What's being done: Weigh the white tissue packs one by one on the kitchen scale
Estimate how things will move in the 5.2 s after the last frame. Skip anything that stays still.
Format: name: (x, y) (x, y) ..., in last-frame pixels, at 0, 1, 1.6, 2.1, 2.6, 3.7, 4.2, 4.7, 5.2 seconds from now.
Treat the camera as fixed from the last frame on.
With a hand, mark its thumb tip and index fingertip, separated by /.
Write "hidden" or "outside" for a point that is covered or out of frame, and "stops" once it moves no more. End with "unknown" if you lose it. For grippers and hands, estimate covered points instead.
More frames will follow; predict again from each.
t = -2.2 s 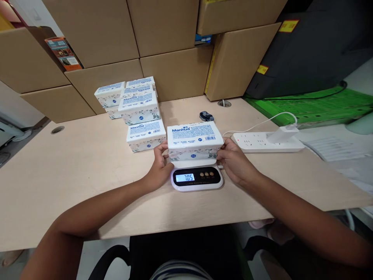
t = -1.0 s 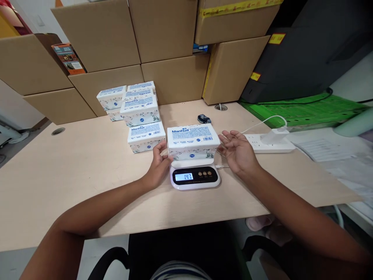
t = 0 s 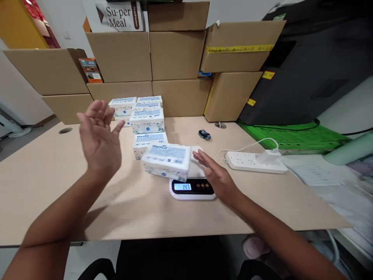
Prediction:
white Manhua tissue pack: (167, 161) (139, 183) (148, 165) stops
white Manhua tissue pack: (123, 107) (123, 107) (123, 107) (123, 107) (122, 109) (89, 132) (201, 158) (197, 154) (196, 153)
left hand: (81, 113)/(109, 108) (151, 192)/(153, 165) (168, 174)/(171, 155) (169, 172)/(174, 155) (121, 101)/(115, 97) (100, 139)/(91, 111) (208, 175)/(210, 142) (208, 169)/(206, 137) (204, 166)/(203, 136)
right hand: (201, 169)/(195, 151) (194, 178)/(191, 157) (187, 183)/(184, 168) (192, 180)/(188, 169) (207, 153)/(207, 151) (203, 151)/(200, 150) (230, 138)/(212, 142) (221, 148)/(210, 136) (206, 157)/(211, 139)

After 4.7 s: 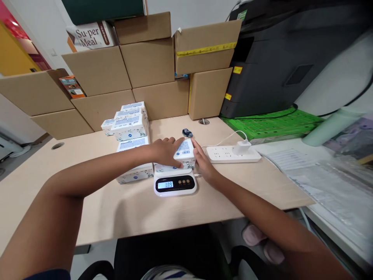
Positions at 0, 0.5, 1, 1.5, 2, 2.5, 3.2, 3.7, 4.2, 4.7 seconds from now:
left hand: (185, 168)/(184, 138) (181, 166)/(181, 138) (184, 164)/(181, 138) (185, 164)/(182, 138) (185, 163)/(182, 138) (185, 163)/(182, 138) (188, 163)/(184, 137) (155, 199)/(146, 213) (159, 203)/(151, 212) (156, 200)/(152, 209)
right hand: (193, 148)/(188, 137) (182, 157)/(188, 139) (179, 159)/(194, 138) (180, 159)/(193, 138) (181, 160)/(192, 138) (183, 158)/(184, 147) (188, 158)/(186, 145) (193, 157)/(195, 137) (202, 159)/(212, 133) (204, 155)/(211, 132)

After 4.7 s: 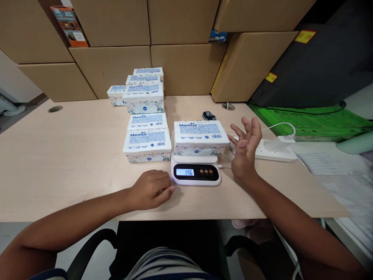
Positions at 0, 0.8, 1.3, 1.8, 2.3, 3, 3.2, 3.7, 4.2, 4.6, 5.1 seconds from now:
white Manhua tissue pack: (200, 138) (200, 138) (200, 138) (200, 138) (200, 138) (200, 137) (200, 137) (201, 137) (204, 141) (174, 115) (145, 116)
left hand: (173, 187)/(166, 195) (169, 180)/(169, 148) (170, 178)/(171, 148) (173, 175)/(172, 148) (174, 182)/(174, 150) (175, 186)/(173, 148) (175, 186)/(174, 148) (175, 186)/(174, 149) (172, 188)/(171, 151) (151, 162)/(152, 143) (122, 132)/(125, 124)
right hand: (239, 144)/(254, 116) (236, 142)/(235, 118) (234, 141)/(232, 119) (229, 144)/(229, 118) (224, 143)/(227, 119) (225, 142)/(226, 119) (224, 143)/(226, 119) (218, 145)/(226, 118) (209, 161)/(228, 120) (176, 144)/(206, 90) (157, 123)/(158, 109)

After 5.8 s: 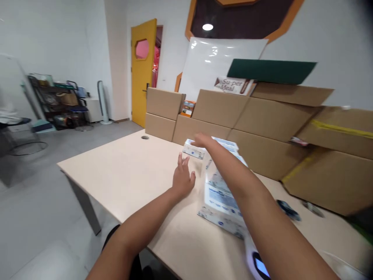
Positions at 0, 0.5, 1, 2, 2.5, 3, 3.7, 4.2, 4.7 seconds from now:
white Manhua tissue pack: (195, 149) (195, 151) (188, 151) (162, 162) (186, 123) (371, 240) (280, 221) (289, 224) (299, 226)
left hand: (193, 173)/(188, 158) (189, 179)/(184, 163) (189, 178)/(181, 164) (148, 155)/(150, 154) (154, 150)/(153, 155) unknown
right hand: (192, 145)/(192, 139) (184, 154)/(187, 149) (178, 151)/(185, 143) (160, 171)/(168, 152) (184, 136)/(196, 109) (369, 266)/outside (294, 245)/(273, 200) (294, 237)/(285, 200) outside

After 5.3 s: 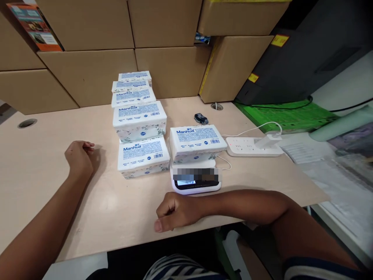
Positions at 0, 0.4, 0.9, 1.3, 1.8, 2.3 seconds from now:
white Manhua tissue pack: (197, 143) (197, 143) (197, 143) (197, 143) (197, 143) (189, 150)
left hand: (85, 147)/(86, 145) (87, 146)/(90, 143) (87, 145)/(91, 142) (87, 144)/(90, 142) (91, 142)/(98, 144) (98, 144)/(104, 148)
right hand: (155, 255)/(175, 226) (160, 262)/(165, 228) (158, 261)/(165, 238) (152, 264)/(155, 244) (170, 246)/(165, 228) (190, 168)/(174, 134)

